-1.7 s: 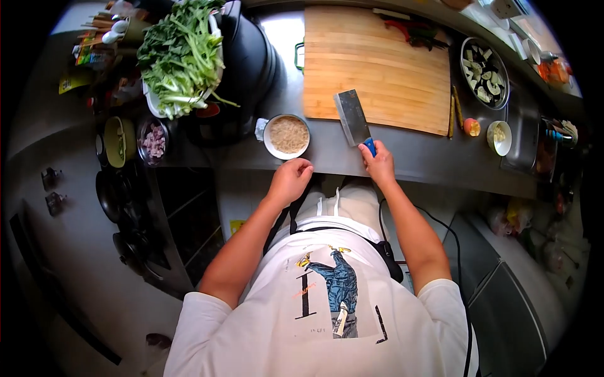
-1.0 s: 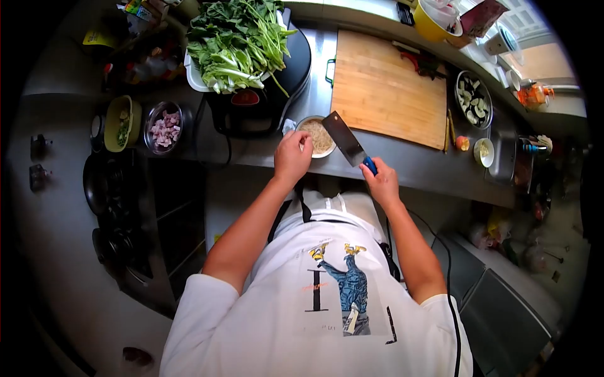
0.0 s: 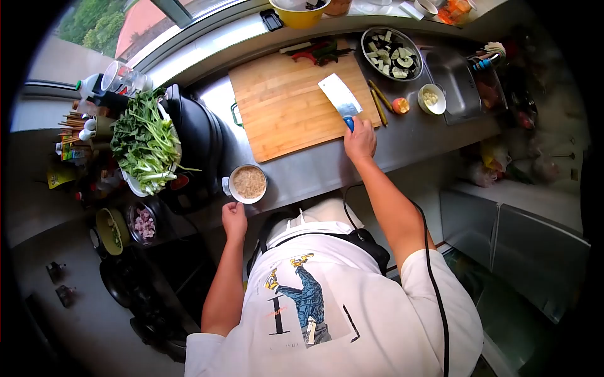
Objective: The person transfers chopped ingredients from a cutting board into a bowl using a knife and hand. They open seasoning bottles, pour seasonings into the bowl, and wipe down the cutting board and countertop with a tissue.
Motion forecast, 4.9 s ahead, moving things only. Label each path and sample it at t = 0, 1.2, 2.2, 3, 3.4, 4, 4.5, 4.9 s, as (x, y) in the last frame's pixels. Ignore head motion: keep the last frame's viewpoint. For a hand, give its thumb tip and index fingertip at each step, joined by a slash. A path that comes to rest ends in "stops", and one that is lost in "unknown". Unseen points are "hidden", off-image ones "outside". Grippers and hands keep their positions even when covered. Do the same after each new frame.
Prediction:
cleaver with blue handle: (342, 100) (358, 99) stops
white bowl of minced food: (248, 184) (278, 110) stops
glass sauce bottle with red and yellow label: hidden hidden (122, 173) (122, 173) (125, 169) (87, 198) (153, 204) (257, 188)
left hand: (239, 202)/(236, 203) (272, 125)/(278, 130) (177, 209)/(189, 224) (133, 206)/(135, 201) (111, 168)/(104, 169) (70, 198)/(69, 203) (113, 202)/(104, 209) (205, 174)/(174, 171)
right hand: (349, 129)/(353, 120) (369, 121)/(374, 112) (266, 165)/(286, 166) (173, 213)/(176, 212) (179, 211)/(181, 210) (177, 219)/(179, 215) (162, 227)/(147, 187) (279, 229)/(252, 190)

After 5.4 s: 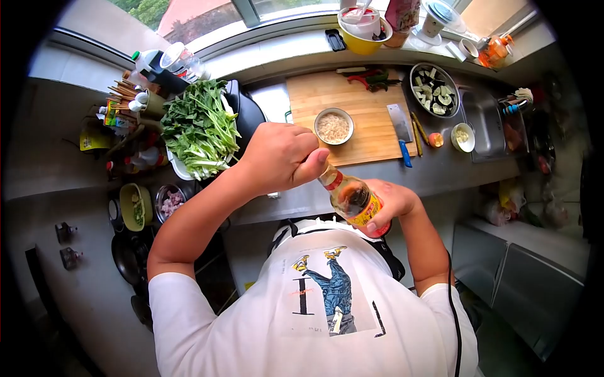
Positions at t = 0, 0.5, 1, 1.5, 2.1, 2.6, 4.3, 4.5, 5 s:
glass sauce bottle with red and yellow label: (352, 198) (355, 185) (365, 191) (368, 197) (360, 193) (361, 172) (373, 139) stops
left hand: (325, 154)/(304, 158) (307, 151)/(325, 130) (313, 158)/(341, 137) (307, 182)/(332, 154) (341, 190)/(354, 163) (343, 104)/(354, 117) (286, 190)/(290, 191) stops
right hand: (370, 232)/(341, 205) (370, 221)/(347, 192) (388, 225)/(355, 202) (386, 230)/(356, 202) (374, 232)/(353, 193) (357, 203)/(355, 169) (369, 155)/(377, 134) stops

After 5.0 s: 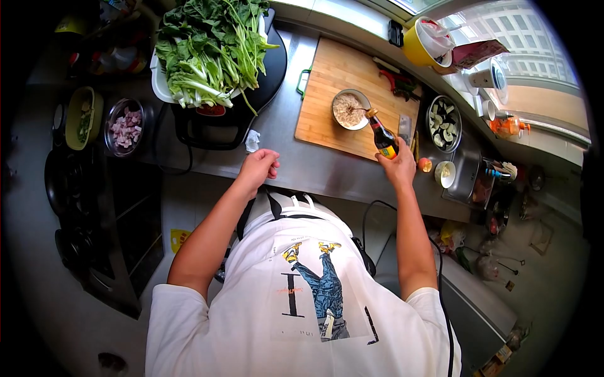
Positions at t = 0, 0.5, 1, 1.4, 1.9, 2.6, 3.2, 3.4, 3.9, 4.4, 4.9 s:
glass sauce bottle with red and yellow label: (384, 139) (383, 138) (382, 141) (386, 141) (382, 147) (388, 154) (393, 152) (394, 152) (356, 155) (240, 173) (111, 136)
left hand: (276, 154)/(279, 157) (277, 154)/(280, 156) (279, 155)/(281, 158) (290, 157)/(290, 160) (335, 154)/(331, 153) (323, 158)/(321, 160) (325, 157)/(322, 159) (325, 158)/(323, 161) (371, 160)/(353, 122) (207, 172)/(206, 144) (90, 149)/(86, 129)
right hand: (379, 155)/(396, 138) (378, 155)/(396, 138) (378, 159)/(396, 142) (373, 154)/(389, 145) (367, 156)/(383, 145) (392, 161)/(383, 141) (404, 153)/(389, 139) (403, 154)/(389, 141) (338, 180)/(350, 151) (235, 198)/(239, 152) (119, 148)/(119, 111)

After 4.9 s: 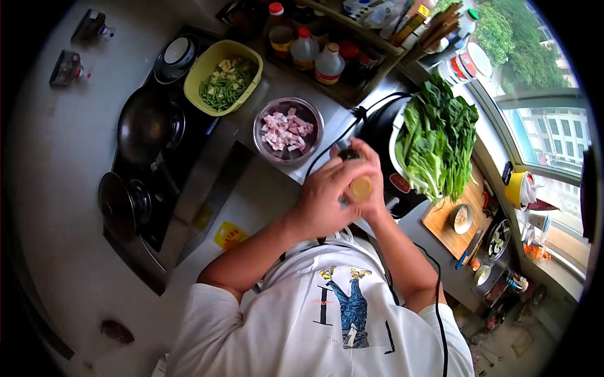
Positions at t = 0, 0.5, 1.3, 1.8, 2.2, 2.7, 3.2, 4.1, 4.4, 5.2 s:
glass sauce bottle with red and yellow label: (353, 174) (349, 88) (348, 66) (358, 79) stops
plastic sauce jug with gold cap: (328, 64) (328, 64) (328, 64) (322, 65) (382, 173) (457, 263) (452, 271) (461, 247) (464, 248) (465, 269)
left hand: (372, 200)/(373, 172) (334, 127)/(327, 102) (291, 156)/(290, 152) (287, 157)/(282, 149) (372, 208)/(373, 139) (467, 268)/(490, 252) (465, 254)/(453, 252) (432, 248)/(420, 254) (429, 250)/(420, 255) (478, 265)/(479, 257)
right hand: (336, 182)/(355, 145) (337, 91)/(356, 77) (332, 62)/(351, 49) (328, 64)/(338, 67) (415, 196)/(424, 177) (448, 283)/(473, 252) (444, 288)/(464, 268) (457, 251)/(466, 246) (460, 250)/(469, 247) (450, 284)/(473, 261)

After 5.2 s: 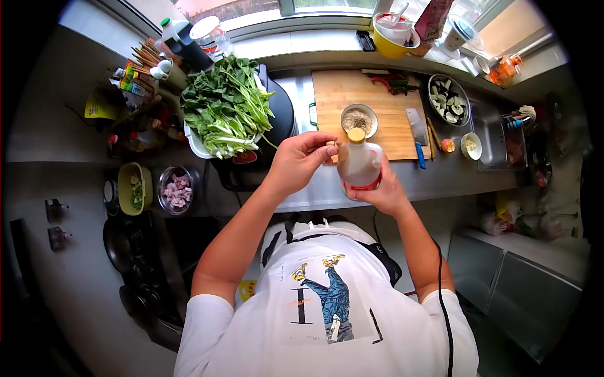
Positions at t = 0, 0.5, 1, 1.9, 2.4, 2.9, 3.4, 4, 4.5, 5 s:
plastic sauce jug with gold cap: (360, 164) (313, 185) (218, 194) (154, 198) (133, 166) (152, 133) (148, 135) hidden hidden hidden
crumpled white tissue: hidden hidden hidden hidden hidden hidden hidden hidden (291, 173) (310, 178)
left hand: (334, 148)/(335, 139) (281, 183)/(281, 178) (185, 202)/(185, 187) (135, 211)/(129, 195) (129, 165)/(123, 163) (147, 128)/(142, 127) (136, 134)/(131, 128) (350, 172)/(347, 172) (305, 183)/(295, 174) (308, 172)/(306, 182)
right hand: (348, 196)/(366, 148) (317, 218)/(316, 161) (227, 228)/(215, 172) (163, 218)/(156, 181) (178, 205)/(177, 185) (219, 218)/(227, 208) (256, 191)/(263, 183) (420, 152)/(419, 157) (420, 151)/(418, 155) (395, 168)/(395, 170)

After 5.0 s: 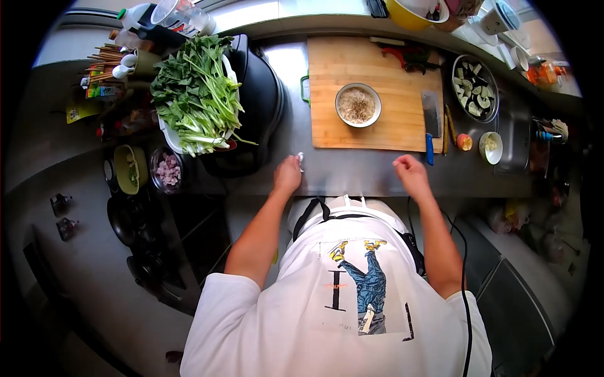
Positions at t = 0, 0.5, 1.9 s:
crumpled white tissue: (299, 161) (338, 162) hidden
left hand: (297, 156)/(294, 164) (339, 160)/(339, 159) (295, 171)/(295, 168)
right hand: (395, 163)/(396, 164) (338, 160)/(340, 163) (306, 87)/(306, 86)

